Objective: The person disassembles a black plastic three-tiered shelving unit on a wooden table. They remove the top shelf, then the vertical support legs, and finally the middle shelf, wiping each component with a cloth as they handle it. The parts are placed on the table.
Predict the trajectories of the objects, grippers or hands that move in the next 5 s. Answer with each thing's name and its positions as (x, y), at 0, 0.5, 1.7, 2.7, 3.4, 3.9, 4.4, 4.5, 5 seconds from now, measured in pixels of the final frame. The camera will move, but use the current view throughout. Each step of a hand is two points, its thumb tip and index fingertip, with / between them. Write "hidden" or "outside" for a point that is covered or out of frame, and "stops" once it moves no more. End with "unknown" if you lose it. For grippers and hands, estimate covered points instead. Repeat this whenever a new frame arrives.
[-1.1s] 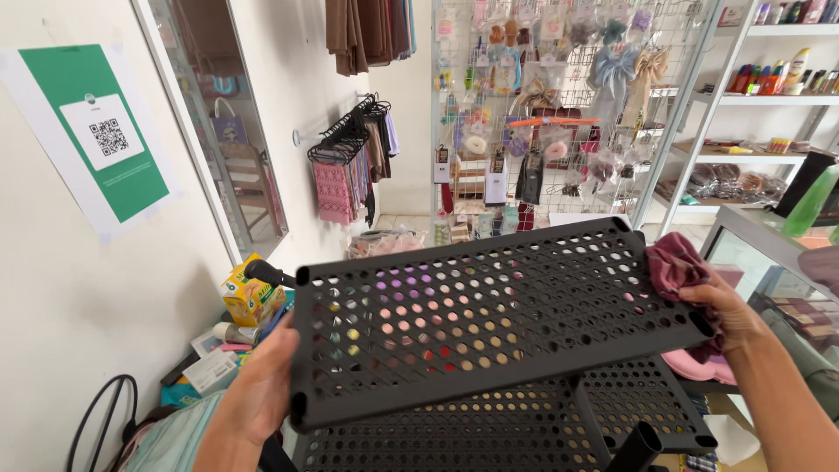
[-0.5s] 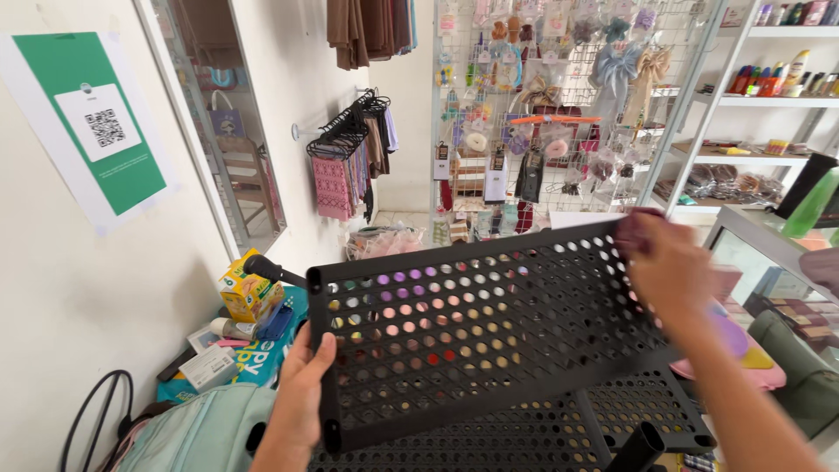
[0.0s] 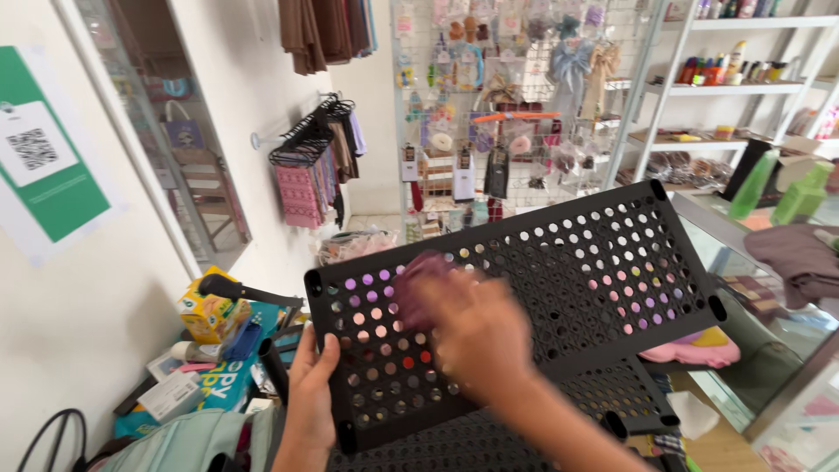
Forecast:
black perforated plastic shelf: (518, 312) (570, 273) (639, 248) (622, 292) (585, 316) stops
maroon plaid cloth: (423, 288) (796, 301) (780, 388) (729, 332) (652, 350) (648, 350) (662, 362) (668, 370) (676, 356)
left hand: (331, 336)/(337, 316) (423, 241)/(427, 228) (619, 234)/(565, 212) (591, 304)/(570, 288) (563, 307)/(526, 323) (562, 307)/(532, 322) (554, 315)/(515, 330) (552, 316)/(516, 328) (550, 311)/(511, 324)
right hand: (453, 319)/(431, 282) (776, 283)/(779, 271) (781, 364)/(760, 359) (715, 322)/(701, 310) (644, 354)/(639, 327) (638, 350)/(634, 328) (651, 353)/(641, 344) (655, 353)/(644, 353) (663, 342)/(650, 336)

